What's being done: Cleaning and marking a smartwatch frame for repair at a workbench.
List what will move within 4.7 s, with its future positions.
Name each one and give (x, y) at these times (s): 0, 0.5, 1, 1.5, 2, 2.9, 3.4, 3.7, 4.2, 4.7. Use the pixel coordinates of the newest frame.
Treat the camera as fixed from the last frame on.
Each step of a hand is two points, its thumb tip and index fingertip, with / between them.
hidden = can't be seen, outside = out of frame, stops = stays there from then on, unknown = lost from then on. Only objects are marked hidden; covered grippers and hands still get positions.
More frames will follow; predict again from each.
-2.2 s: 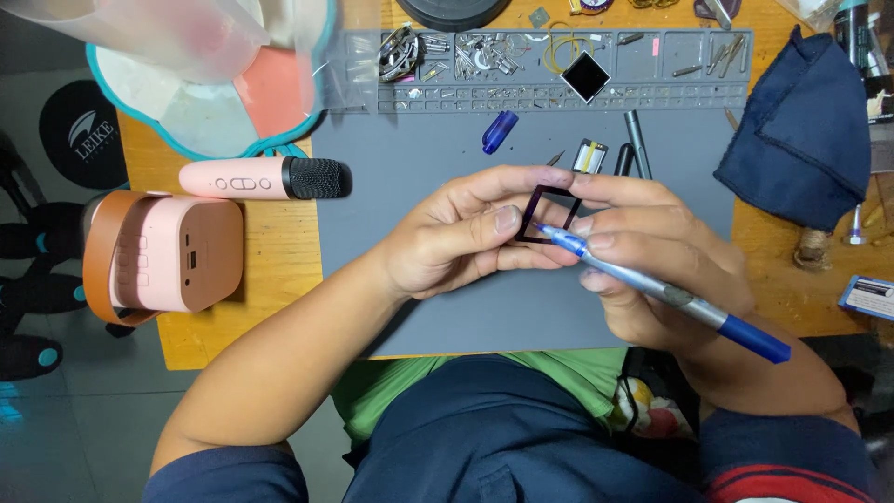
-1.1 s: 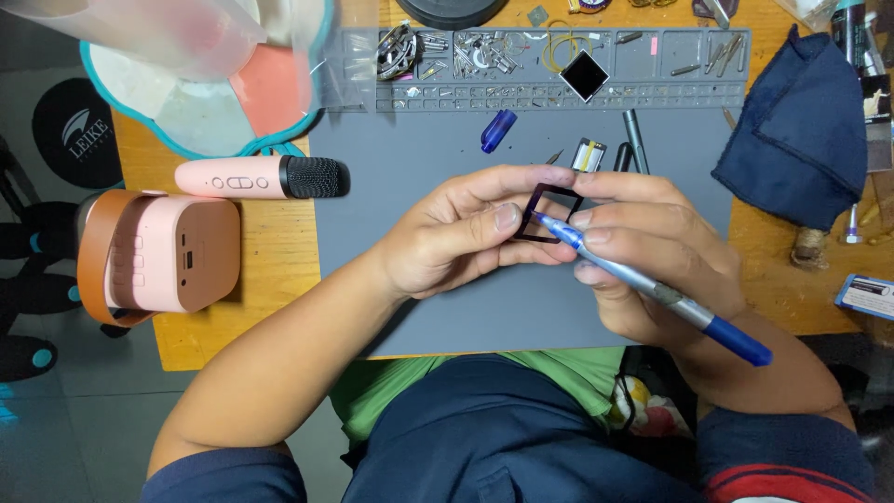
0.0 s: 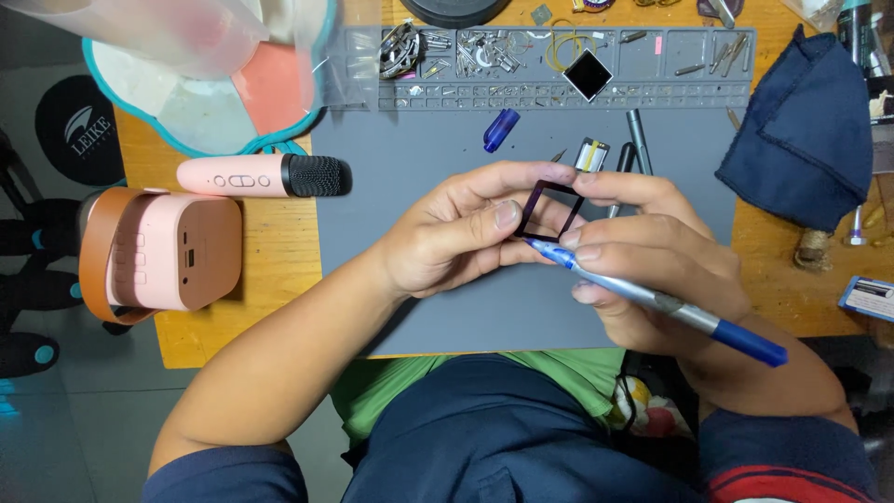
black square smartwatch screen frame: (549, 212) (531, 217) (532, 222) (552, 214) stops
blue and silver marker pen: (657, 300) (646, 238) (600, 232) (669, 241) (695, 271) (667, 288) (679, 282) (673, 279) (672, 278) (664, 290)
left hand: (510, 215)/(561, 172) (501, 186)/(557, 186) (498, 182)/(562, 179) (515, 231)/(569, 171) (518, 230)/(575, 184) stops
right hand: (570, 284)/(581, 259) (582, 246)/(623, 212) (536, 253)/(572, 200) (584, 265)/(663, 211) (604, 240)/(639, 217) (578, 254)/(610, 234) (594, 245)/(619, 228) (589, 246)/(614, 227) (584, 245)/(612, 227) (577, 258)/(601, 233)

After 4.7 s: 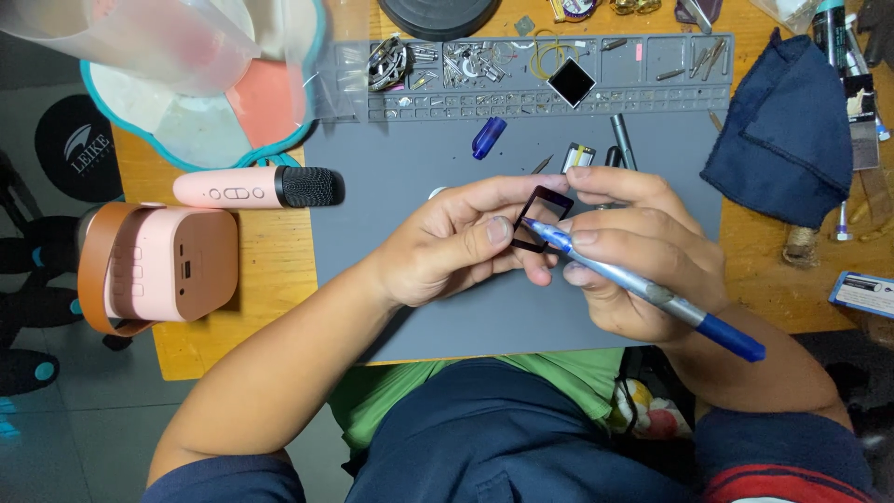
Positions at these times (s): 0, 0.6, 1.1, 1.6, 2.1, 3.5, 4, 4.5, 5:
black square smartwatch screen frame: (541, 219) (541, 218) (541, 214) (541, 216) (519, 237) (515, 212) (502, 214) (502, 216) (529, 214)
blue and silver marker pen: (643, 286) (640, 289) (645, 279) (669, 274) (599, 248) (602, 226) (575, 228) (565, 235) (615, 222)
left hand: (503, 230)/(555, 188) (502, 230)/(554, 185) (503, 225)/(556, 183) (501, 228)/(554, 184) (487, 200)/(551, 217) (478, 171)/(547, 212) (471, 159)/(520, 222) (477, 165)/(520, 220) (505, 258)/(525, 146)
right hand: (560, 258)/(581, 233) (559, 263)/(583, 237) (562, 254)/(584, 231) (584, 256)/(610, 232) (523, 282)/(577, 227) (529, 259)/(585, 197) (527, 251)/(549, 207) (520, 252)/(539, 211) (554, 239)/(603, 186)

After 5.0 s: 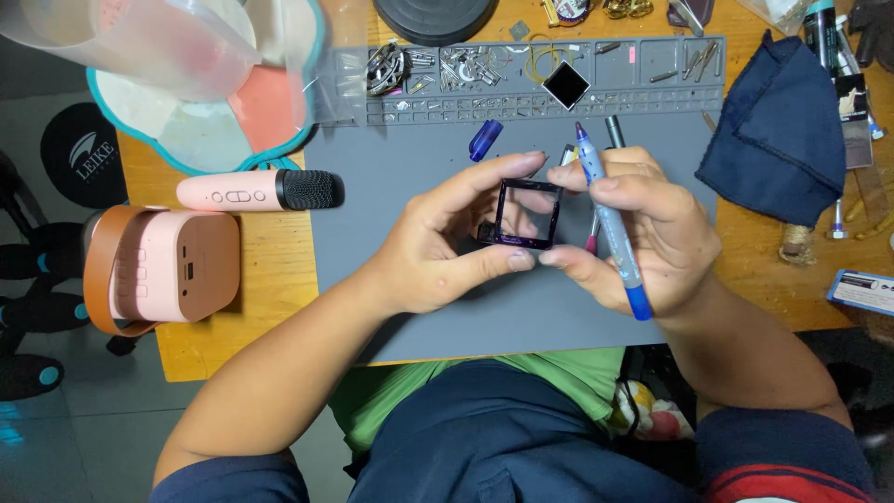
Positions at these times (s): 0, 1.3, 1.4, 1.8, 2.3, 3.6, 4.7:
blue and silver marker pen: (612, 221) (686, 260) (689, 262) (691, 262) (690, 264) (698, 264) (701, 262)
left hand: (504, 257)/(524, 148) (518, 258)/(528, 167) (519, 259)/(528, 169) (520, 260)/(531, 169) (519, 260)/(529, 172) (521, 263)/(536, 178) (522, 269)/(538, 184)
right hand: (553, 239)/(599, 186) (590, 218)/(609, 216) (592, 221)/(609, 219) (590, 235)/(611, 221) (596, 221)/(614, 218) (600, 224)/(618, 217) (595, 236)/(616, 220)

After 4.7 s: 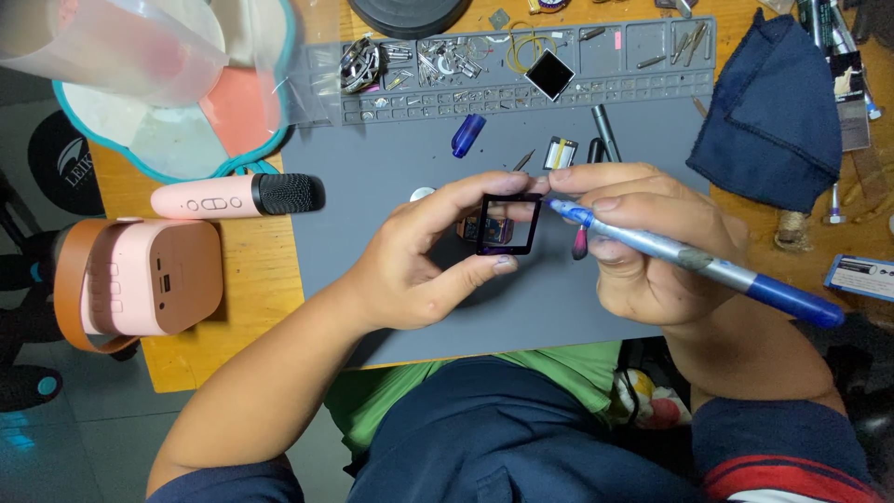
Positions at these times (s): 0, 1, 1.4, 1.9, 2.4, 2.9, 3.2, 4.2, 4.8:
black square smartwatch screen frame: (510, 224) (511, 225) (511, 226) (512, 227) (513, 228) (496, 251) (499, 268) (513, 211) (507, 211)
blue and silver marker pen: (690, 258) (695, 263) (693, 261) (695, 266) (701, 263) (653, 208) (580, 233) (619, 206) (710, 262)
left hand: (507, 268)/(521, 179) (505, 268)/(520, 180) (505, 270)/(520, 182) (505, 272)/(520, 184) (507, 274)/(522, 184) (484, 298)/(519, 216) (472, 297)/(537, 226) (503, 259)/(506, 171) (498, 258)/(499, 175)
right hand: (581, 233)/(601, 217) (592, 221)/(609, 211) (590, 218)/(613, 210) (591, 220)/(610, 211) (600, 225)/(618, 212) (578, 256)/(634, 189) (525, 293)/(546, 220) (543, 248)/(605, 189) (626, 254)/(631, 221)

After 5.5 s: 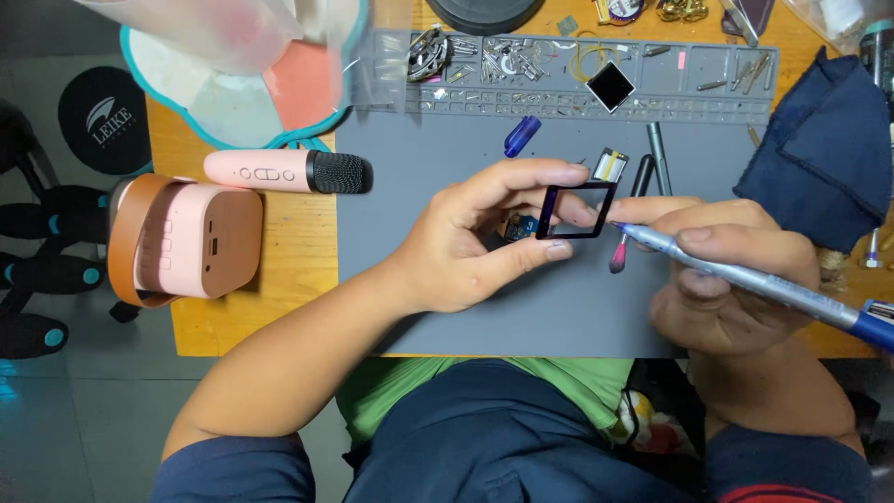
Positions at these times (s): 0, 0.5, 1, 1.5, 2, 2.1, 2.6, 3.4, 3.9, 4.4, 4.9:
blue and silver marker pen: (761, 282) (773, 287) (760, 295) (756, 296) (755, 296) (758, 298) (767, 296) (791, 294) (780, 289) (783, 294) (774, 305)
right hand: (678, 269)/(700, 233) (678, 272)/(695, 239) (660, 261)/(676, 241) (651, 264)/(668, 249) (648, 264)/(666, 247) (649, 268)/(665, 253) (656, 270)/(672, 246) (679, 264)/(688, 241) (677, 266)/(685, 239) (670, 256)/(685, 237) (663, 254)/(673, 251)

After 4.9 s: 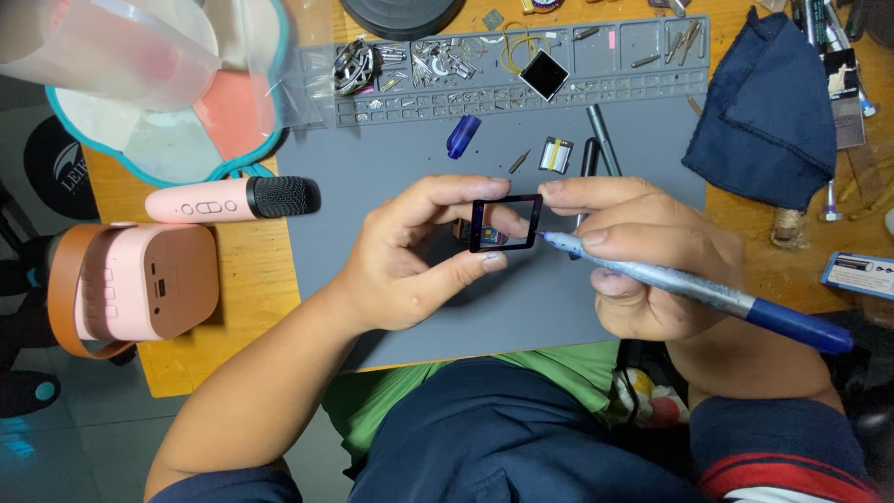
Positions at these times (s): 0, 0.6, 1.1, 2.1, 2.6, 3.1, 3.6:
right hand: (588, 247)/(594, 244) (607, 238)/(611, 225) (602, 250)/(606, 236) (591, 259)/(596, 239) (594, 253)/(596, 243) (601, 240)/(608, 224) (602, 237)/(612, 222)

